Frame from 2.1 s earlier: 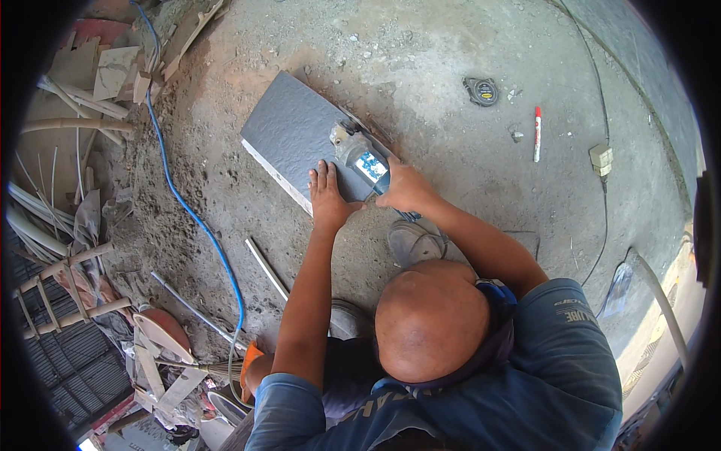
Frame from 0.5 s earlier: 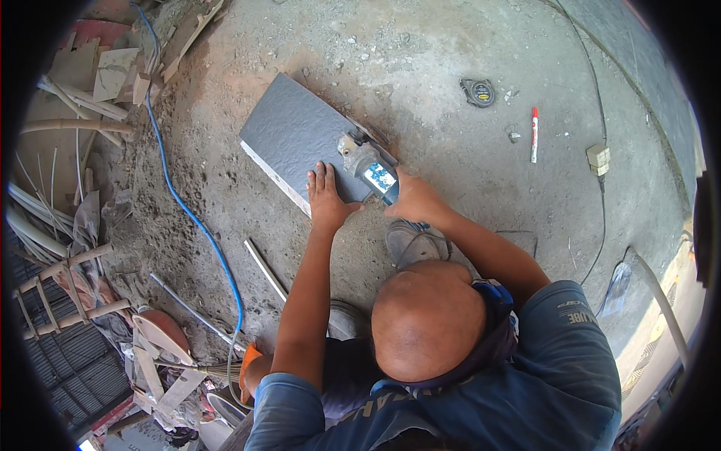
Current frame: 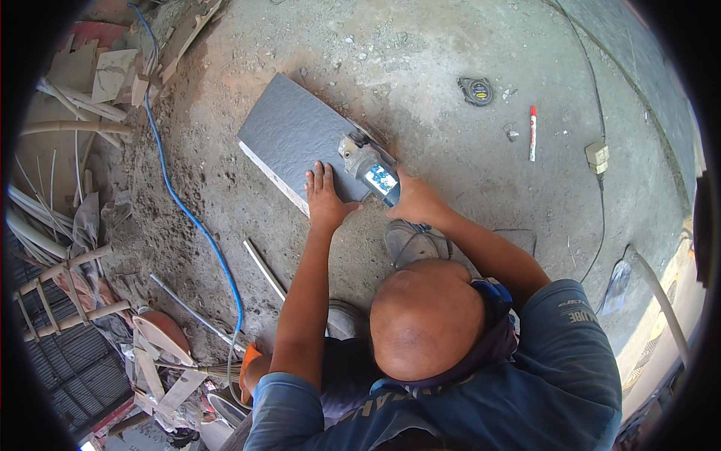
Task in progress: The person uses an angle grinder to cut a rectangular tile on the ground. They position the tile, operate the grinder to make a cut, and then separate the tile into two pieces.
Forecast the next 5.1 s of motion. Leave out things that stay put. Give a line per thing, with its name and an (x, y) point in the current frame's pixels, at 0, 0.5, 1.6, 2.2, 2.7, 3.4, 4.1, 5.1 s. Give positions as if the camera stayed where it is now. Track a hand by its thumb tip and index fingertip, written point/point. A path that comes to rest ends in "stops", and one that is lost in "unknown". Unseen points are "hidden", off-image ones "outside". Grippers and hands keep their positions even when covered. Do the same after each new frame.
angle grinder: (376, 175) (381, 177) (389, 185) (392, 189) (394, 192) (399, 194) (443, 158) (455, 156)
gray rectangular tile: (309, 140) (309, 140) (309, 140) (309, 140) (309, 140) (309, 140) (295, 150) (302, 148)
right hand: (393, 212)/(401, 176) (397, 215)/(404, 182) (405, 223)/(413, 189) (408, 227)/(417, 190) (410, 228)/(419, 194) (414, 231)/(422, 197) (442, 203)/(457, 177) (449, 198)/(465, 176)

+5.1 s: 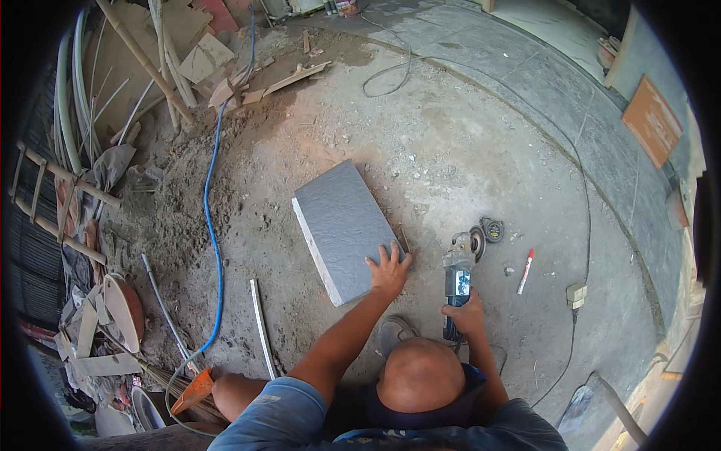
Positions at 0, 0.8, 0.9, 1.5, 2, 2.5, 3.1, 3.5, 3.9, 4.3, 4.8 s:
gray rectangular tile: (347, 229) (327, 213) (326, 213) (328, 211) (322, 243) (308, 248) (309, 250) (313, 248) (326, 259) (348, 245) (351, 247)
left hand: (406, 275)/(408, 253) (363, 217)/(357, 206) (364, 215)/(357, 206) (371, 216)/(362, 210) (364, 308)/(364, 302) (308, 336)/(307, 323) (292, 298)/(307, 298) (290, 296)/(294, 287) (269, 267)/(278, 261) (296, 226)/(301, 227) (312, 213)/(299, 221)

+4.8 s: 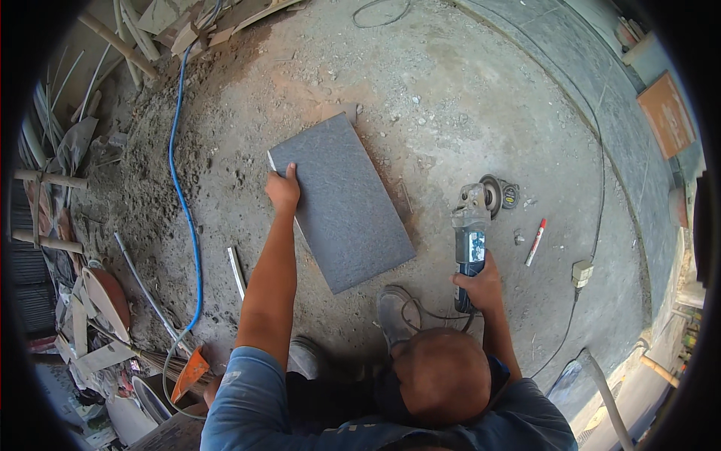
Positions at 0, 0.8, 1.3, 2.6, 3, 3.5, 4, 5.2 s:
angle grinder: (471, 237) (394, 159) (334, 130) stops
left hand: (294, 164)/(279, 174) (364, 206)/(356, 193) (334, 148)/(324, 143) (337, 146)/(321, 141) unknown
right hand: (457, 276)/(473, 257) (390, 203)/(411, 178) (338, 159)/(356, 146) stops

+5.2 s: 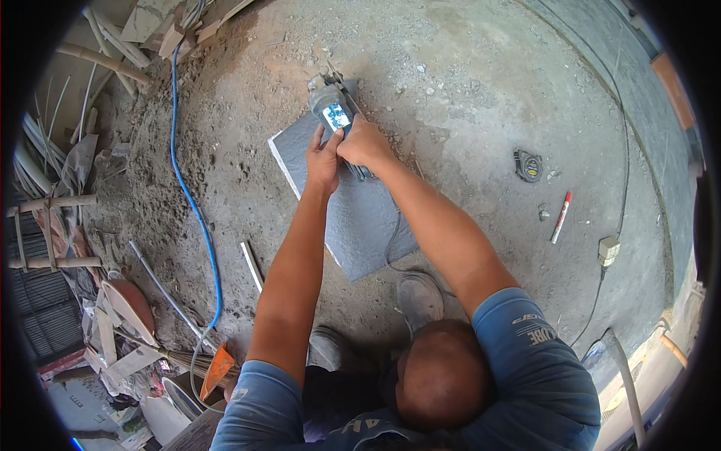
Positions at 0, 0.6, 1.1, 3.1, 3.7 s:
left hand: (341, 130)/(325, 125) (332, 151)/(320, 141) (372, 260)/(354, 195) unknown
right hand: (342, 141)/(360, 125) (336, 150)/(358, 127) (340, 156)/(360, 129) (339, 160)/(361, 132) (342, 163)/(364, 135)

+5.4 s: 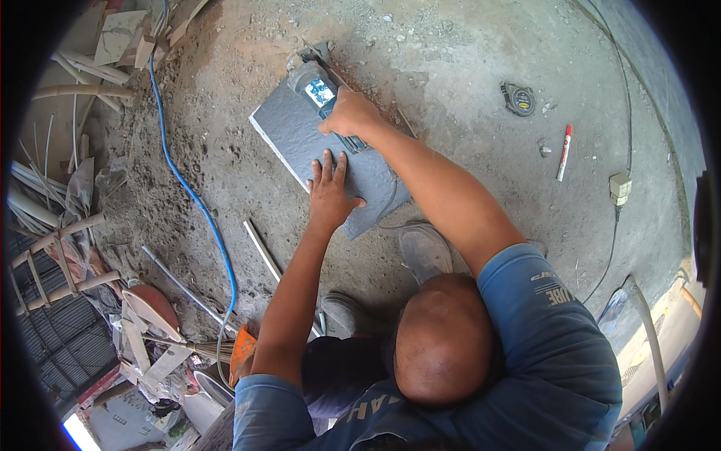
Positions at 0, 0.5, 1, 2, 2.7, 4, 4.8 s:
angle grinder: (318, 91) (320, 94) (323, 98) (327, 101) (331, 104) (337, 114) (341, 118)
right hand: (328, 131)/(346, 99) (330, 134)/(349, 101) (333, 136)/(351, 104) (336, 141)/(356, 108) (340, 143)/(359, 111) (349, 154)/(368, 121) (352, 159)/(370, 124)

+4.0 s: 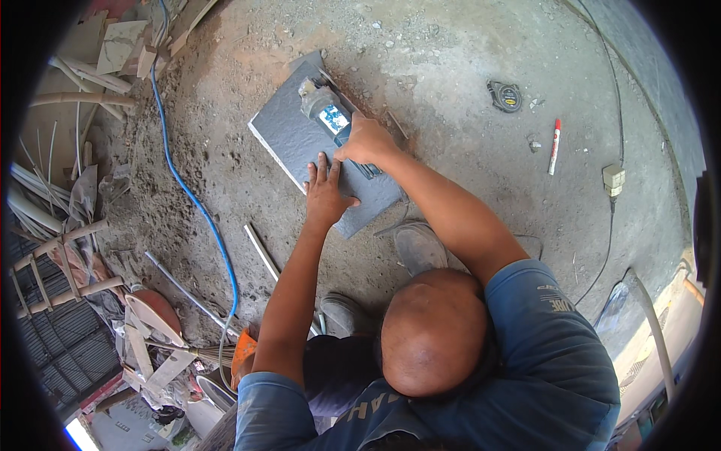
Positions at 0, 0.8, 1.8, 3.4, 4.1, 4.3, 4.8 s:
angle grinder: (331, 117) (335, 121) hidden (352, 137) (356, 143) (359, 146) (363, 150)

